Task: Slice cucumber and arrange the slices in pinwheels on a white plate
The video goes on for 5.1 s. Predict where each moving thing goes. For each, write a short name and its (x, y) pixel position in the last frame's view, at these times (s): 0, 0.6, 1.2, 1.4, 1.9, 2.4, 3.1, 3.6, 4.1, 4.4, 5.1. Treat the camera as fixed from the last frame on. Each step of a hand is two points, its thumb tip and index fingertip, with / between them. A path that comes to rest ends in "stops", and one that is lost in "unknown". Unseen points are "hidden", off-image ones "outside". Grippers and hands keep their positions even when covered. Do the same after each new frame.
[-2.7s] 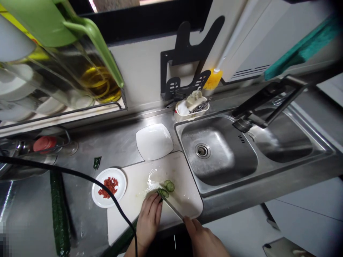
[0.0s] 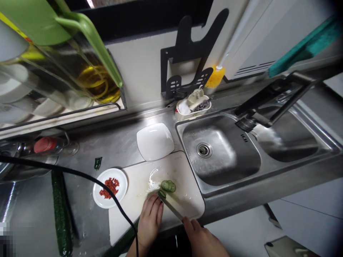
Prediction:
kitchen knife: (171, 208) (170, 206) (166, 198) (164, 197) (162, 193) (159, 190) (171, 206) (170, 206) (166, 201) (165, 198) (160, 191)
right hand: (201, 235)/(183, 222) (197, 231)/(182, 221) (191, 222)/(179, 218) (188, 219)/(177, 217) (182, 213)/(173, 210) (179, 210)/(169, 203) (197, 232)/(182, 220) (197, 231)/(182, 223) (191, 224)/(179, 219) (188, 221)/(177, 216) (179, 212)/(171, 207)

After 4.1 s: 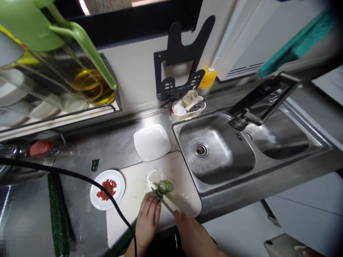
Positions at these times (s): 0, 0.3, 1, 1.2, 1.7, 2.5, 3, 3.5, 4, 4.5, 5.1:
kitchen knife: (163, 201) (162, 198) (157, 190) (157, 191) (165, 200) (167, 205) (163, 201) (161, 197) (157, 192) (160, 191) (167, 208)
right hand: (187, 222)/(176, 218) (184, 219)/(174, 215) (176, 211)/(168, 206) (176, 211)/(168, 205) (191, 225)/(178, 217) (191, 228)/(178, 220) (188, 223)/(177, 218) (181, 217)/(173, 213) (175, 211)/(168, 209) (180, 213)/(171, 206) (193, 231)/(179, 226)

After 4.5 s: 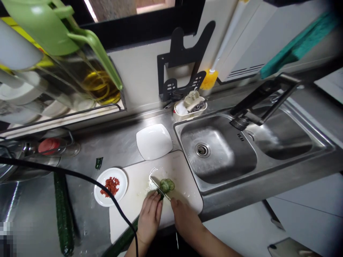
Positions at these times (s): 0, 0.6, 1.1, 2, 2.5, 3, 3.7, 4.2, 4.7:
kitchen knife: (161, 189) (169, 206) (168, 203) (164, 196) (161, 192) (161, 191) (162, 193) (161, 197) (166, 206)
long cucumber with a cut end: (126, 237) (126, 237) (126, 236) (127, 237) (127, 237) (126, 237) (121, 240) (93, 236) hidden
left hand: (159, 204)/(161, 195) (159, 204)/(160, 196) (159, 203)/(161, 196) (160, 203)/(161, 195) (160, 204)/(162, 195) (159, 204)/(161, 194) (136, 216)/(130, 203) (89, 209)/(78, 206) unknown
right hand: (181, 210)/(172, 204) (194, 229)/(180, 223) (192, 225)/(180, 217) (183, 217)/(175, 212) (180, 212)/(171, 209) (179, 210)/(171, 202) (185, 212)/(173, 202) (187, 213)/(175, 208) (192, 216)/(179, 207)

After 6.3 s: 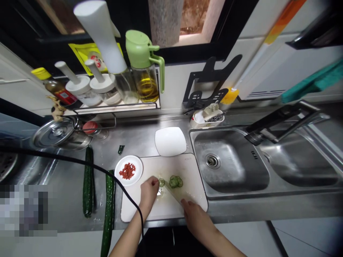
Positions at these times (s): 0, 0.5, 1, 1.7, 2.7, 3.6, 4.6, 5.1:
kitchen knife: (174, 194) (172, 193) (172, 192) (178, 198) (179, 199) (176, 195) (174, 196) (179, 199)
thin cucumber slice: (162, 183) (162, 183) (162, 184) (153, 184) (150, 185) hidden hidden hidden
thin cucumber slice: hidden hidden hidden hidden (173, 184) (164, 185) (164, 186) (151, 184)
left hand: (157, 182)/(159, 184) (156, 181)/(158, 184) (156, 181)/(158, 183) (147, 185)/(149, 188) (168, 183)/(171, 184) (158, 184)/(161, 187) (158, 184)/(161, 187) (147, 184)/(149, 186)
right hand: (190, 210)/(183, 207) (189, 210)/(180, 205) (190, 211)/(180, 202) (203, 223)/(189, 212) (200, 222)/(188, 212) (195, 213)/(184, 207) (193, 216)/(182, 205) (202, 224)/(190, 216)

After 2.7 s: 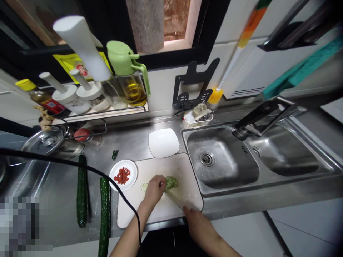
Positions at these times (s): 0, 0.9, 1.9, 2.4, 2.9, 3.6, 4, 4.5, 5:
thin cucumber slice: (168, 184) (160, 186) (160, 187) (146, 187) stops
thin cucumber slice: hidden hidden hidden hidden hidden (169, 184) (165, 184) (158, 188) (157, 189)
left hand: (163, 184)/(166, 184) (153, 186)/(156, 188) (154, 186)/(157, 188) (142, 187)/(144, 188) (145, 186)/(145, 185) (164, 185)/(165, 186) (160, 186)/(162, 186) (153, 189)/(154, 190) (152, 190)/(154, 192)
right hand: (196, 219)/(184, 211) (189, 211)/(179, 206) (188, 215)/(178, 204) (197, 221)/(185, 214) (196, 222)/(185, 214) (196, 221)/(184, 212) (197, 222)/(185, 212) (200, 222)/(187, 216) (187, 216)/(177, 210)

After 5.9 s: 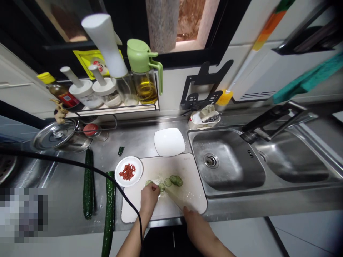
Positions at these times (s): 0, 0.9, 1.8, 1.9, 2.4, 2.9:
thin cucumber slice: (162, 187) (158, 182) (148, 184) (148, 184) (148, 184) hidden
left hand: (157, 187)/(159, 190) (156, 183)/(158, 178) (166, 182)/(170, 181) (165, 182)/(170, 180) (162, 182)/(166, 183) (160, 181)/(163, 182)
right hand: (195, 220)/(184, 210) (199, 223)/(188, 215) (199, 222)/(188, 216) (199, 223)/(188, 215) (197, 223)/(188, 214) (196, 212)/(185, 204)

